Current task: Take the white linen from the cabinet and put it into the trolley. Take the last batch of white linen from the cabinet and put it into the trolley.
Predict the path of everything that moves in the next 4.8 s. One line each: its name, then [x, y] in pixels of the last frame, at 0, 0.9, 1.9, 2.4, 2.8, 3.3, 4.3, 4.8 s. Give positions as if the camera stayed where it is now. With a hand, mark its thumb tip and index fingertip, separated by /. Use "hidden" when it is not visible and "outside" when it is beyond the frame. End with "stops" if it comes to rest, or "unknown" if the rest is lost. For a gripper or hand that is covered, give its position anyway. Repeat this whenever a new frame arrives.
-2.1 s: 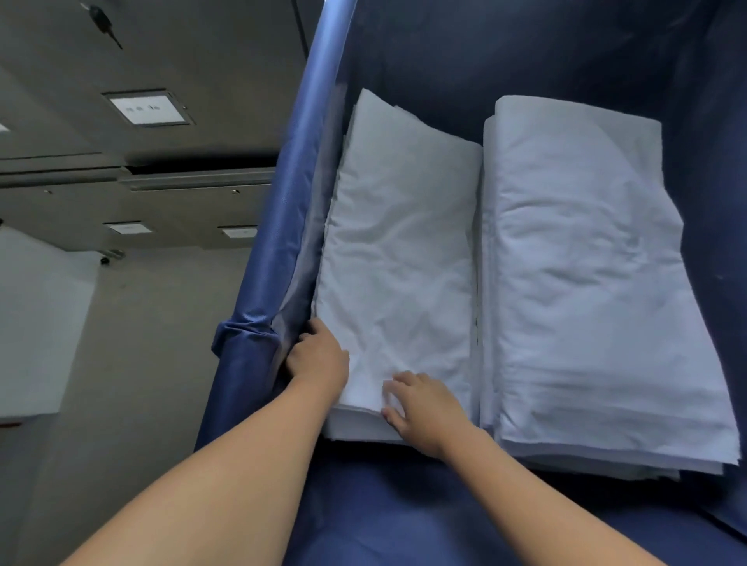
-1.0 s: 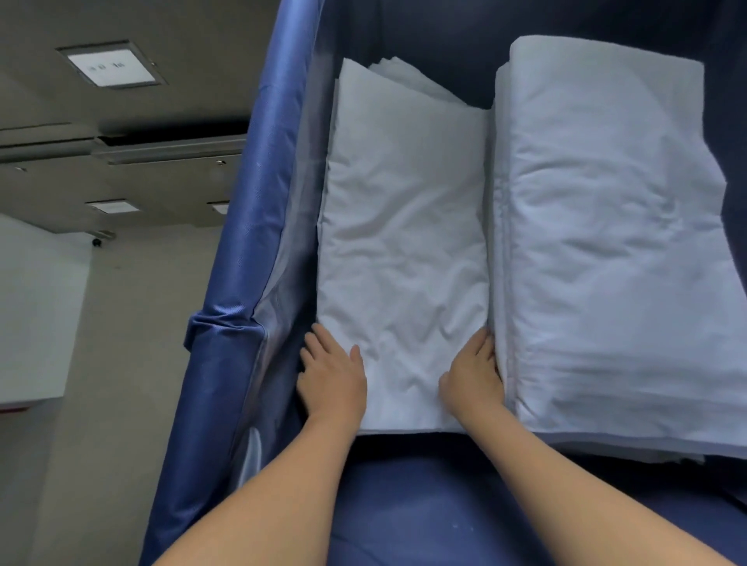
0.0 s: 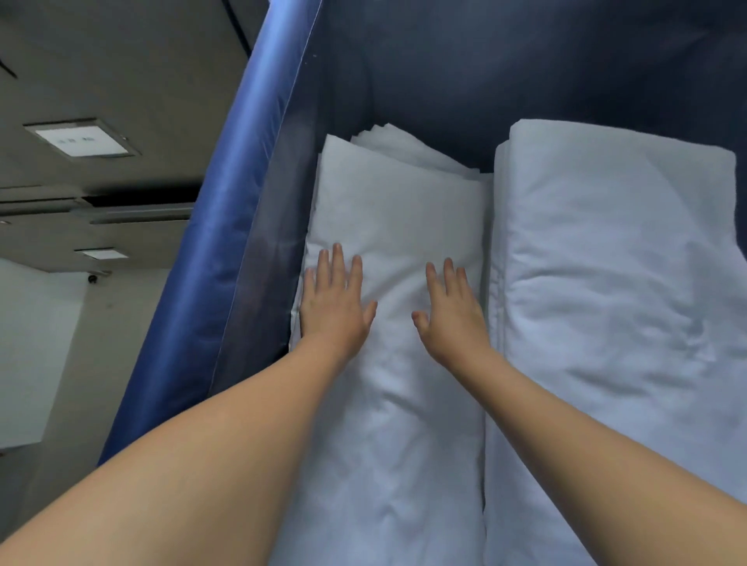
left hand: [372, 293]/[352, 248] [352, 163]/[350, 192] unknown
right hand: [416, 305]/[436, 258] [418, 195]/[435, 188] unknown

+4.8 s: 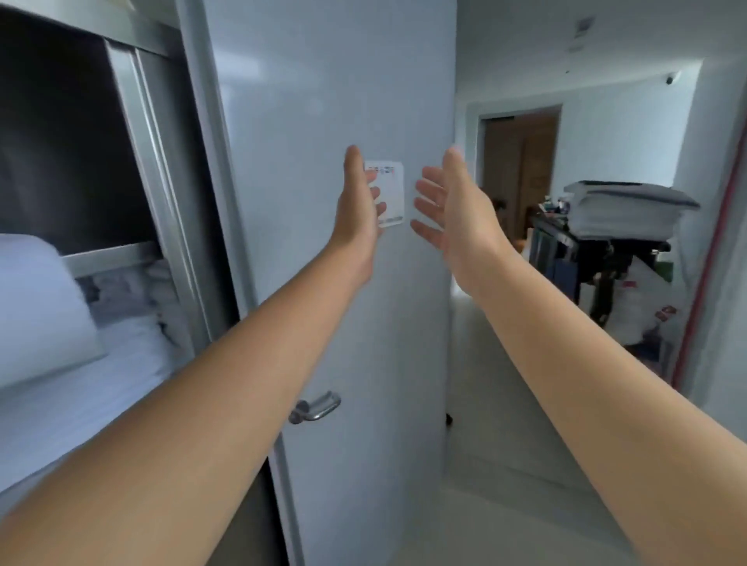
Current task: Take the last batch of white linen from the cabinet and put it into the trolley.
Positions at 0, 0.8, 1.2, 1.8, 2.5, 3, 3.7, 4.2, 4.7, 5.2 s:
folded white linen: [37, 306] [37, 306] [37, 306] [37, 306] outside outside outside outside outside outside
left hand: [352, 151]/[381, 172] outside outside outside outside outside outside outside outside outside
right hand: [446, 151]/[419, 169] [105, 165]/[87, 182] [7, 194]/outside outside outside outside/[3, 240] outside/[4, 236] outside/[1, 233] outside/[10, 220] [2, 215]/[30, 229]

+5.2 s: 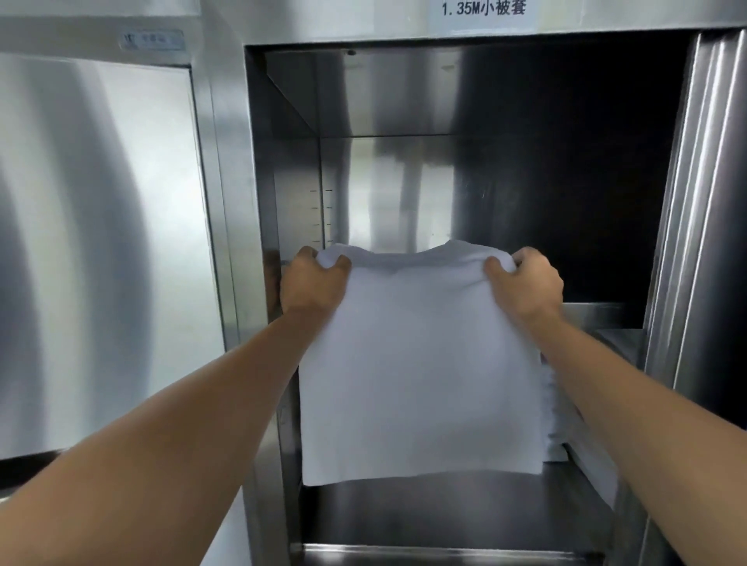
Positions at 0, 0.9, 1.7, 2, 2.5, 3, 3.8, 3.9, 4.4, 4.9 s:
folded white linen: [420, 344] [428, 341] [731, 460] hidden hidden hidden hidden hidden hidden hidden
left hand: [342, 252]/[328, 263] [340, 217]/[333, 249] [537, 133]/[510, 202] outside unknown
right hand: [494, 256]/[507, 271] [558, 230]/[576, 245] unknown

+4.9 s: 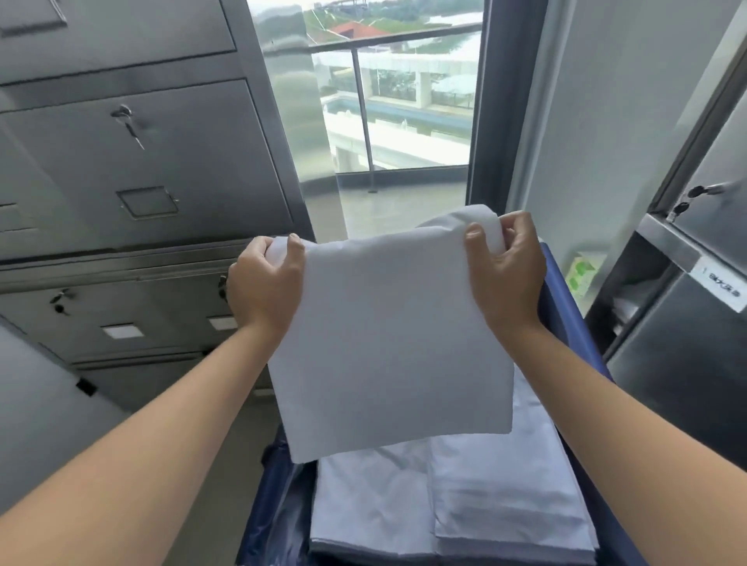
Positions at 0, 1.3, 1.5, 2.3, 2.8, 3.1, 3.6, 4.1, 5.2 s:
folded white linen: [391, 333] [426, 440] [431, 446] [429, 455] [391, 414] [386, 422] [387, 420] [383, 409] [384, 410]
left hand: [290, 235]/[287, 261] [375, 406]/[358, 415] [379, 401]/[359, 409] [377, 395]/[366, 399] [347, 344]/[341, 350] [348, 355]/[338, 355] [347, 381]/[330, 368] [340, 425]/[325, 429] [345, 405]/[353, 413]
right hand: [478, 225]/[492, 236] [448, 390]/[459, 385] [432, 375]/[454, 378] [431, 370]/[442, 368] [410, 340]/[419, 343] [408, 355]/[420, 349] [390, 373]/[404, 360] [400, 400]/[418, 385] [410, 427]/[416, 431]

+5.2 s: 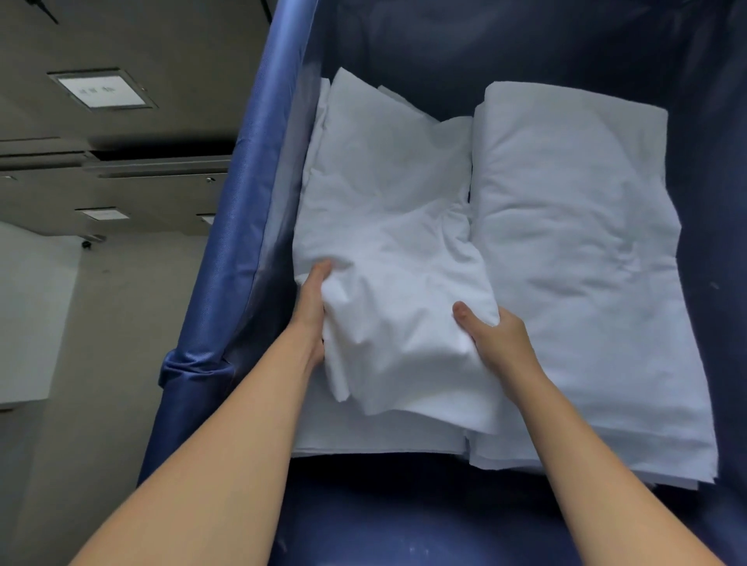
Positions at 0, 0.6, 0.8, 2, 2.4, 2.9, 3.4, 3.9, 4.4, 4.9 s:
folded white linen: [394, 257] [380, 288] [380, 284] [387, 289] [387, 289] [384, 276] [380, 282] stops
left hand: [337, 261]/[352, 272] [295, 347]/[291, 370] [312, 353]/[299, 376] [372, 299]/[356, 267] [392, 194]/[373, 152] [356, 132]/[335, 126] [364, 202]/[352, 168] [368, 222]/[352, 189] [378, 285]/[360, 248] [368, 379]/[352, 329]
right hand: [456, 303]/[460, 307] [442, 362]/[462, 361] [429, 371]/[460, 339] [411, 272]/[439, 242] [425, 206]/[453, 186] [435, 175]/[459, 172] [392, 201]/[419, 166] [400, 231]/[433, 200] [397, 285]/[422, 249] [388, 364]/[422, 319]

